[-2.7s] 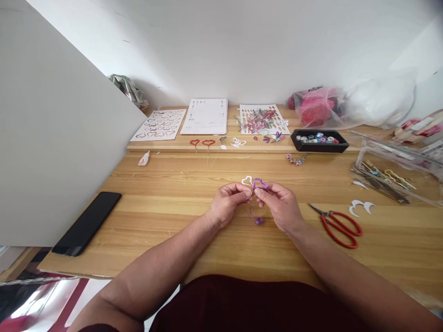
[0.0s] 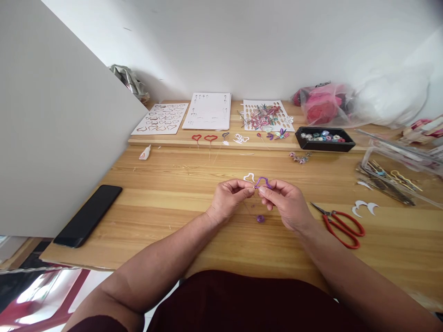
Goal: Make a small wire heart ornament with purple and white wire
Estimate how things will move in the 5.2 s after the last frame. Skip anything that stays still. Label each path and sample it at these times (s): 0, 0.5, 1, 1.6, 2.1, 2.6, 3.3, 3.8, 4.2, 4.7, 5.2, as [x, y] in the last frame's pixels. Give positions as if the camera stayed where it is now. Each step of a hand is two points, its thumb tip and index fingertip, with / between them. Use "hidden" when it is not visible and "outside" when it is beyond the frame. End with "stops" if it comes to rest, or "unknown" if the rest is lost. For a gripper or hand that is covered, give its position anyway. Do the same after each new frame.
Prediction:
purple wire heart: [262, 183] [263, 183] [262, 183] [264, 183] [262, 183] [260, 185] [262, 192] [261, 184] [260, 185] [262, 188] [266, 191]
right hand: [259, 187]/[263, 193] [259, 188]/[264, 194] [257, 189]/[264, 196] [260, 187]/[264, 194] [257, 190]/[262, 195] [260, 185]/[260, 191] [265, 182]/[264, 188] [261, 185]/[262, 190] [257, 190]/[263, 195] [255, 192]/[254, 190] [257, 193]/[256, 192]

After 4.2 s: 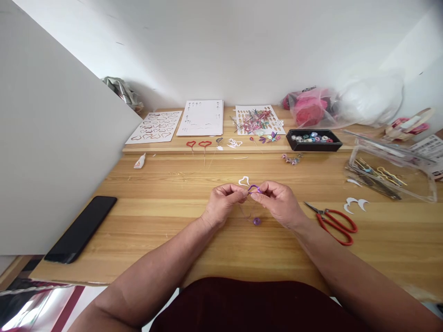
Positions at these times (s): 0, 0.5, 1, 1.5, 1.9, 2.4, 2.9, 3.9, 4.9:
purple wire heart: [254, 188] [256, 190] [260, 193] [262, 189] [264, 186] [266, 187] [263, 196] [270, 187] [270, 186]
left hand: [248, 191]/[245, 195] [252, 195]/[247, 198] [253, 194]/[249, 200] [247, 186]/[249, 198] [256, 199]/[252, 196] [260, 200]/[256, 203] [255, 197]/[249, 200] [259, 199]/[257, 200] [257, 207]/[259, 205]
right hand: [250, 193]/[257, 198] [249, 195]/[248, 193] [251, 196]/[251, 195] [253, 192]/[254, 194] [254, 190]/[257, 192] [256, 187]/[257, 188] [255, 195]/[253, 199] [262, 185]/[263, 188] [259, 187]/[263, 190]

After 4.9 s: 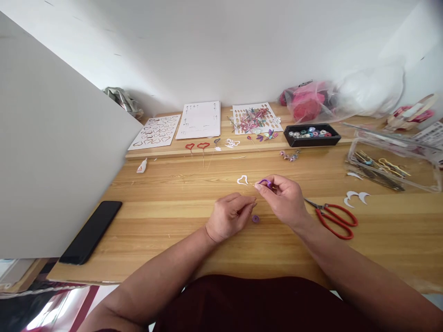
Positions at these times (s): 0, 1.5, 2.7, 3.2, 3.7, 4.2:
purple wire heart: [266, 184] [265, 193] [268, 186] stops
left hand: [254, 205]/[256, 203] [244, 188]/[241, 193] [245, 190]/[241, 195] [252, 206]/[255, 205] [239, 188]/[237, 190] [243, 190]/[240, 194]
right hand: [255, 185]/[259, 188] [254, 198]/[254, 200] [256, 192]/[258, 193] [255, 185]/[258, 188] stops

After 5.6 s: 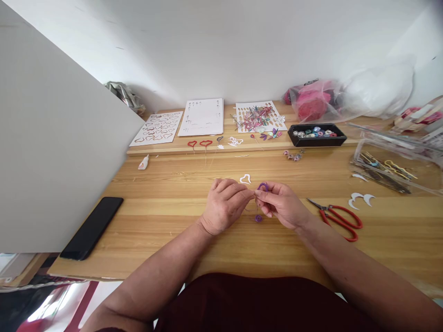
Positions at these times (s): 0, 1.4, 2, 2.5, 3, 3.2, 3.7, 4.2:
left hand: [250, 198]/[254, 195] [249, 196]/[250, 195] [252, 196]/[247, 202] [247, 189]/[246, 180] [255, 194]/[252, 190] [254, 194]/[250, 197] [248, 197]/[249, 201] [259, 197]/[251, 201]
right hand: [253, 194]/[262, 196] [252, 191]/[259, 195] [254, 193]/[254, 194] [255, 189]/[257, 190] [255, 190]/[257, 190] [255, 189]/[256, 189] [253, 199]/[253, 201] [257, 188]/[259, 191]

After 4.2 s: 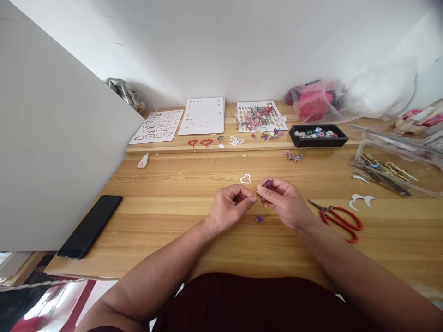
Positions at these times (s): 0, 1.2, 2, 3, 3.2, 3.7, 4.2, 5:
purple wire heart: [268, 184] [268, 190] [271, 184] [267, 188] [268, 189] [267, 195] [268, 185] [270, 184]
left hand: [260, 197]/[252, 201] [253, 188]/[246, 193] [262, 199]/[253, 204] [255, 195]/[253, 195] [254, 195]/[252, 196] [255, 194]/[248, 203] [257, 198]/[253, 191] [248, 185]/[248, 191]

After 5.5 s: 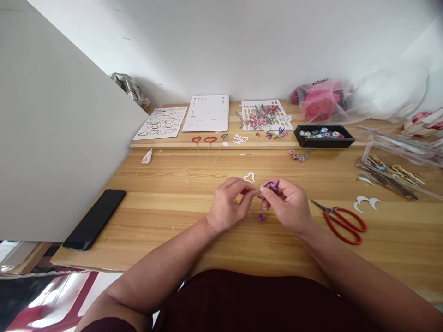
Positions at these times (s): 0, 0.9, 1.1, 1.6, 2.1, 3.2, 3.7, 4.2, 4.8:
left hand: [255, 192]/[255, 194] [257, 191]/[254, 186] [260, 194]/[255, 182] [248, 189]/[248, 178] [257, 191]/[261, 187] [259, 188]/[250, 194] [261, 191]/[253, 198] [265, 194]/[265, 195] [256, 189]/[251, 193]

